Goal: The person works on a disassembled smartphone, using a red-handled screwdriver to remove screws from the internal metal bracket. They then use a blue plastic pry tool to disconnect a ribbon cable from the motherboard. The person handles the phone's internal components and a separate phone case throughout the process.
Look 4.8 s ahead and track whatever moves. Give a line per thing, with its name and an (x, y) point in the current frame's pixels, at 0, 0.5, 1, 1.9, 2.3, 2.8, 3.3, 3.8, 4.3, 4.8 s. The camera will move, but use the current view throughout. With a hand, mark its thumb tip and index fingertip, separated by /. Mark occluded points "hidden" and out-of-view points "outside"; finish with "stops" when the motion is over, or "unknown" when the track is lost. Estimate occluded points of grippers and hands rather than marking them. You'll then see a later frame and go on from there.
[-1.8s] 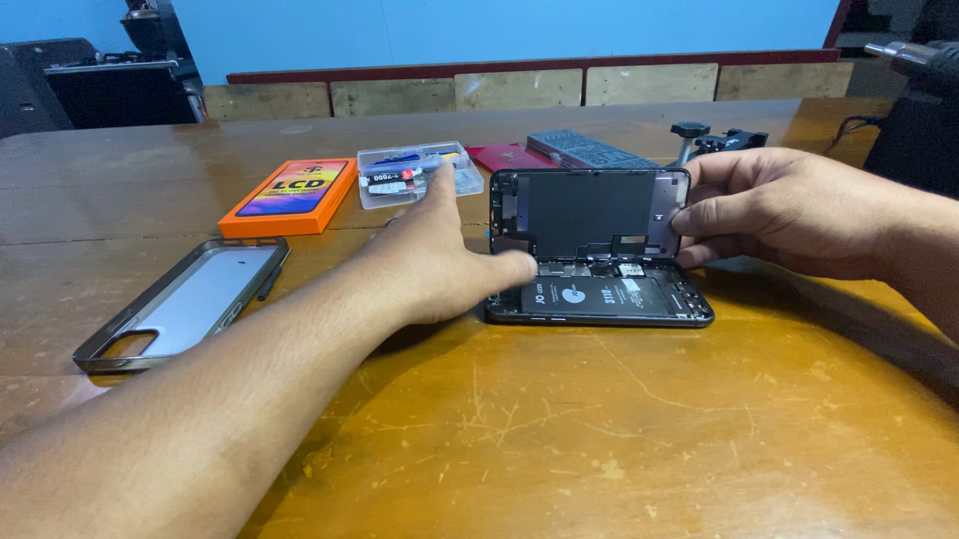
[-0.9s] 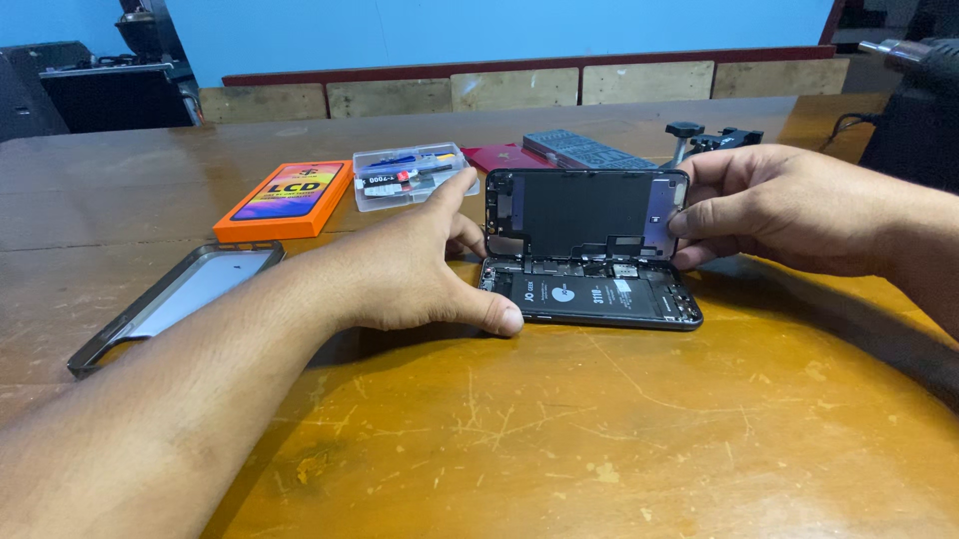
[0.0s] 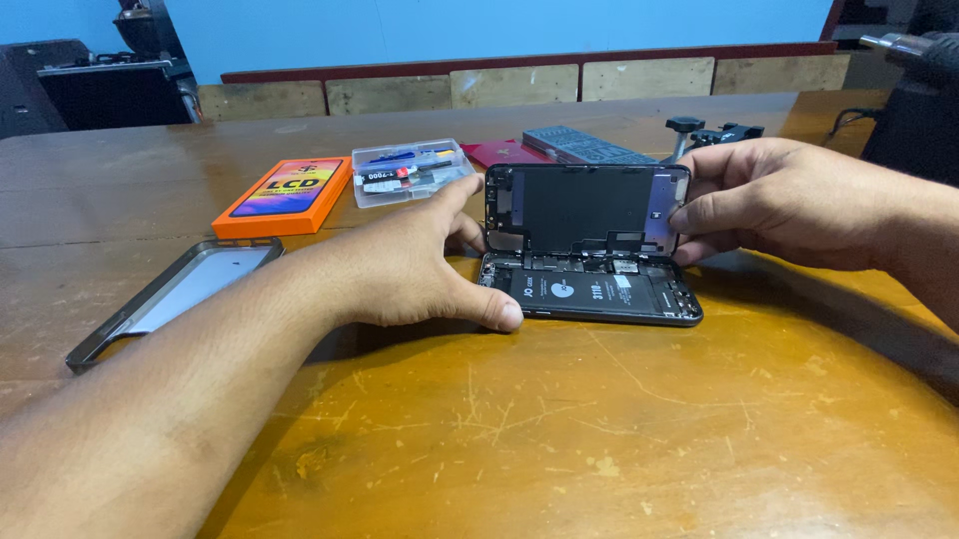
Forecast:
left hand: (525, 324)/(471, 167) (524, 322)/(467, 172) (524, 322)/(470, 178) (502, 311)/(460, 211) (582, 358)/(561, 300) (577, 336)/(558, 309) (588, 337)/(579, 311) (575, 295)/(573, 276) (468, 225)/(459, 197) (515, 265)/(469, 166)

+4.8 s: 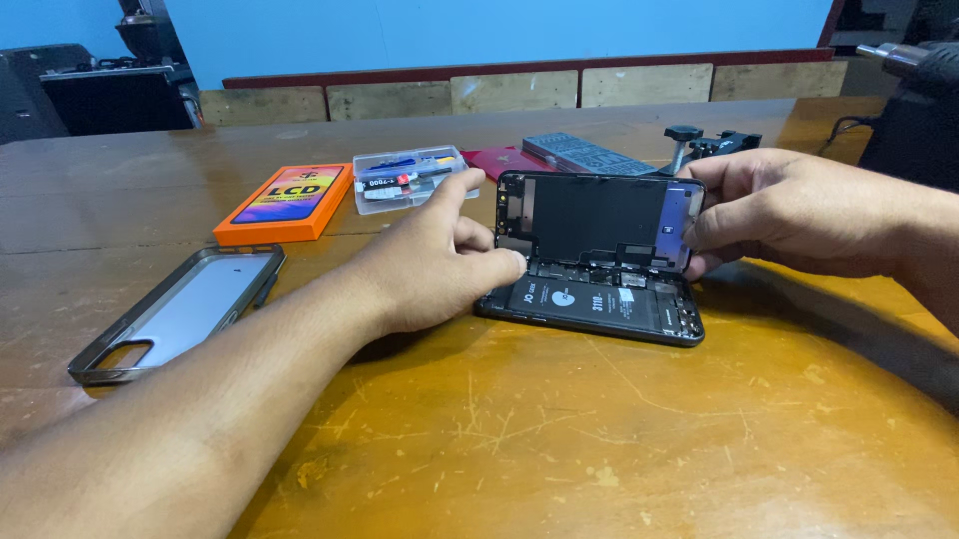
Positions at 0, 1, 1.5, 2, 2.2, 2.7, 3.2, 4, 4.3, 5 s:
opened black smartphone: (595, 266) (594, 266) (593, 267) (594, 266) (592, 265) (599, 266) (596, 266) (598, 267) (597, 266) (620, 264)
black phone repair clamp: (707, 145) (707, 145) (707, 145) (707, 145) (707, 145) (700, 148) (697, 148) (641, 157) stops
left hand: (516, 270)/(471, 171) (497, 257)/(494, 221) (497, 249)/(502, 228) (498, 246)/(500, 226) (496, 247)/(503, 228) (502, 250)/(504, 228) (500, 255)/(499, 225) (503, 255)/(507, 231) (510, 261)/(506, 239) (566, 335)/(538, 219)
right hand: (679, 230)/(659, 219) (680, 225)/(663, 217) (692, 197)/(666, 204) (753, 144)/(745, 153) (728, 177)/(742, 160) (655, 198)/(700, 134) (652, 194)/(702, 141) (632, 201)/(635, 150) (637, 206)/(643, 144) (645, 172)/(665, 143)

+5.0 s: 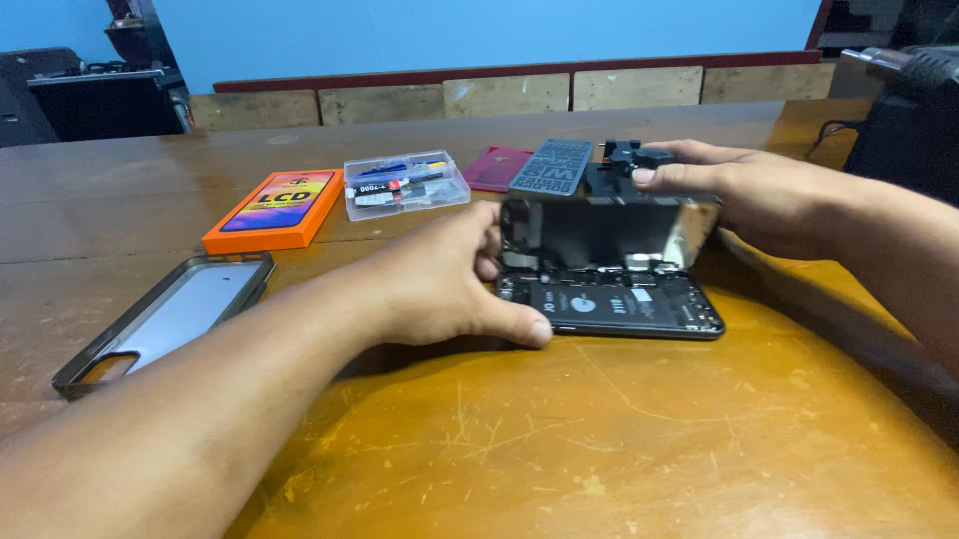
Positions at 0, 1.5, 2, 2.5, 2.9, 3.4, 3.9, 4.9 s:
opened black smartphone: (608, 273) (652, 273) stops
teal SIM holder card: hidden hidden (534, 261) (523, 262) (513, 262) (488, 266) (473, 268) (459, 263)
blue plastic pry pick: hidden hidden hidden hidden (512, 241) (494, 241) (476, 240) (476, 240)
left hand: (554, 343)/(528, 227) (561, 235)/(546, 248) (525, 233)/(524, 225) (525, 254)/(531, 251) (494, 241)/(482, 238) (479, 248)/(476, 242) (469, 248)/(465, 229) (398, 234)/(385, 218)
right hand: (633, 181)/(653, 153) (697, 178)/(683, 203) (733, 142)/(709, 168) (735, 163)/(712, 187) (727, 165)/(709, 191) (720, 169)/(705, 191) (722, 169)/(696, 197) (724, 170)/(708, 201)

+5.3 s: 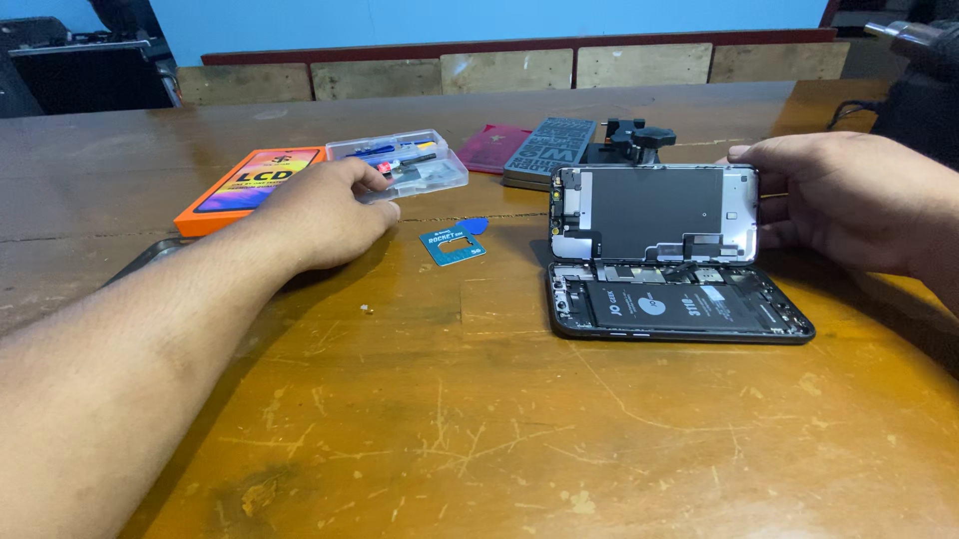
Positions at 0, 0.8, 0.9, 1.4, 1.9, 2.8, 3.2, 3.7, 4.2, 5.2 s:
opened black smartphone: (665, 262) (646, 254) (648, 254) (677, 253) (652, 251) stops
gray metal tool tin: (550, 151) (538, 138) (538, 139) (547, 117) (466, 133) (383, 248) (374, 265) (353, 259) (345, 270) (346, 217)
left hand: (394, 220)/(378, 189) (506, 188)/(482, 165) (515, 181)/(483, 150) (539, 115)/(503, 143) (435, 138)/(395, 122) (450, 332)/(395, 262) (423, 341)/(391, 272) (293, 290)/(275, 243) (310, 289)/(265, 218) (331, 208)/(345, 218)
right hand: (740, 148)/(719, 176) (705, 142)/(685, 168) (706, 142)/(685, 171) (743, 140)/(725, 170) (728, 68)/(725, 70) (422, 229)/(401, 207) (388, 250)/(394, 255) (418, 295)/(419, 255) (407, 263)/(393, 233) (417, 177)/(406, 202)

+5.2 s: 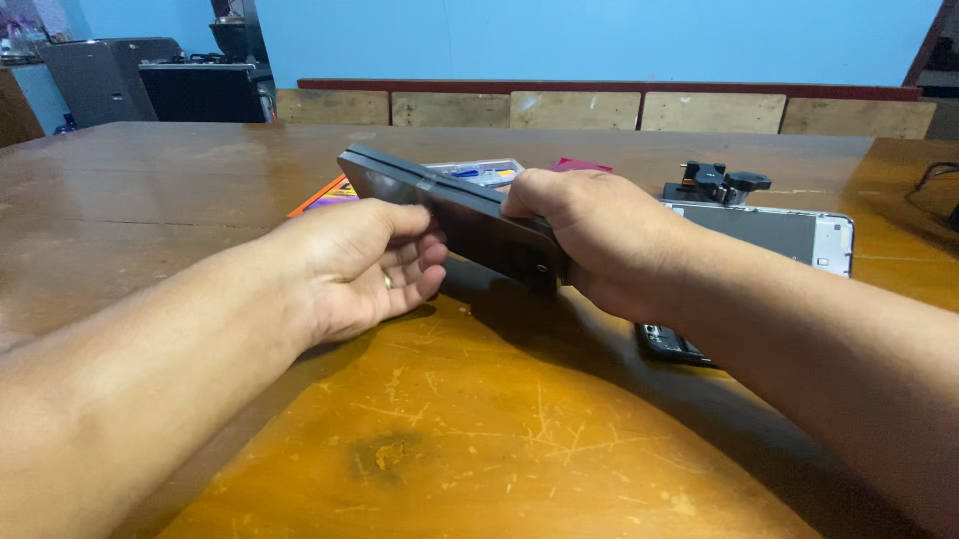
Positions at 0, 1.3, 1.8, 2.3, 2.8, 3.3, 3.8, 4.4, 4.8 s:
gray metal tool tin: (457, 222) (449, 256) (458, 256) (451, 256) (435, 264) (423, 262) stops
red-capped black screwdriver: hidden (461, 270) (461, 270) (461, 270) (461, 270) (461, 270) (461, 270) (434, 279) (434, 280)
left hand: (428, 215)/(439, 225) (379, 180)/(391, 184) (421, 269)/(398, 260) (430, 311)/(384, 292) (414, 326)/(369, 312) (395, 326)/(348, 314) stops
right hand: (515, 193)/(499, 214) (521, 194)/(513, 196) (537, 208)/(537, 181) (534, 213)/(538, 187) (501, 237)/(516, 207) (484, 265)/(476, 258) (479, 261)/(469, 262) (464, 281)/(479, 278) (473, 280)/(487, 280)

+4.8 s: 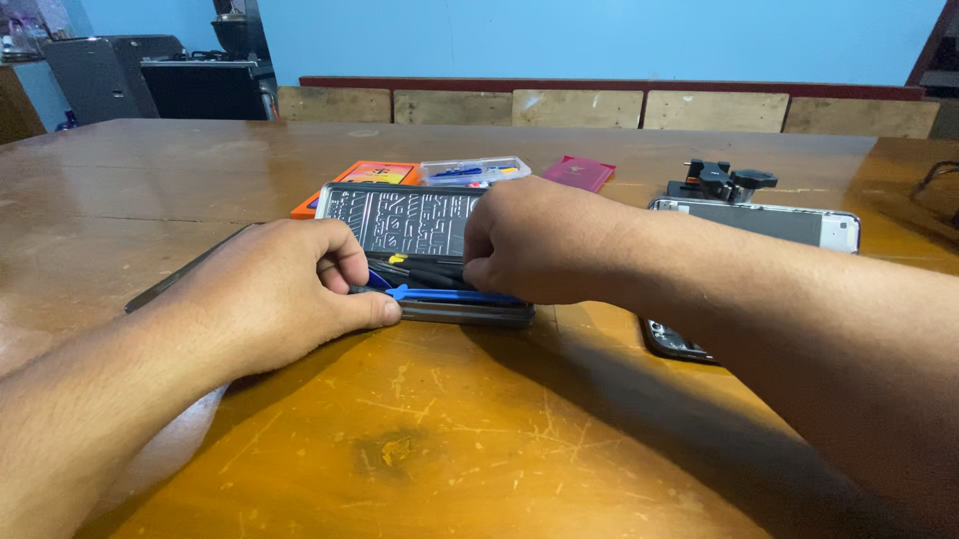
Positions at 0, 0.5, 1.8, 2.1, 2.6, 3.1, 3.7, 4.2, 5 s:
opened black smartphone: (754, 255) (754, 255) (754, 255) (754, 255) (772, 300) (761, 298) (772, 301) (748, 298) (772, 301)
red-capped black screwdriver: (435, 275) (438, 274) (717, 156) (797, 157) (855, 178) (835, 216) (837, 196) (815, 202) (831, 206)
left hand: (396, 320)/(349, 307) (398, 319)/(354, 300) (659, 172)/(638, 166) (749, 209)/(726, 215) (753, 374)/(706, 340) (717, 369)/(674, 343) (722, 372)/(685, 344) (704, 366)/(660, 300) (727, 382)/(684, 331)
right hand: (473, 276)/(487, 277) (473, 277)/(480, 270) (733, 107)/(702, 145) (797, 131)/(763, 145) (869, 146)/(847, 123) (839, 187)/(815, 164) (839, 179)/(826, 158) (798, 183)/(807, 131) (823, 184)/(850, 133)

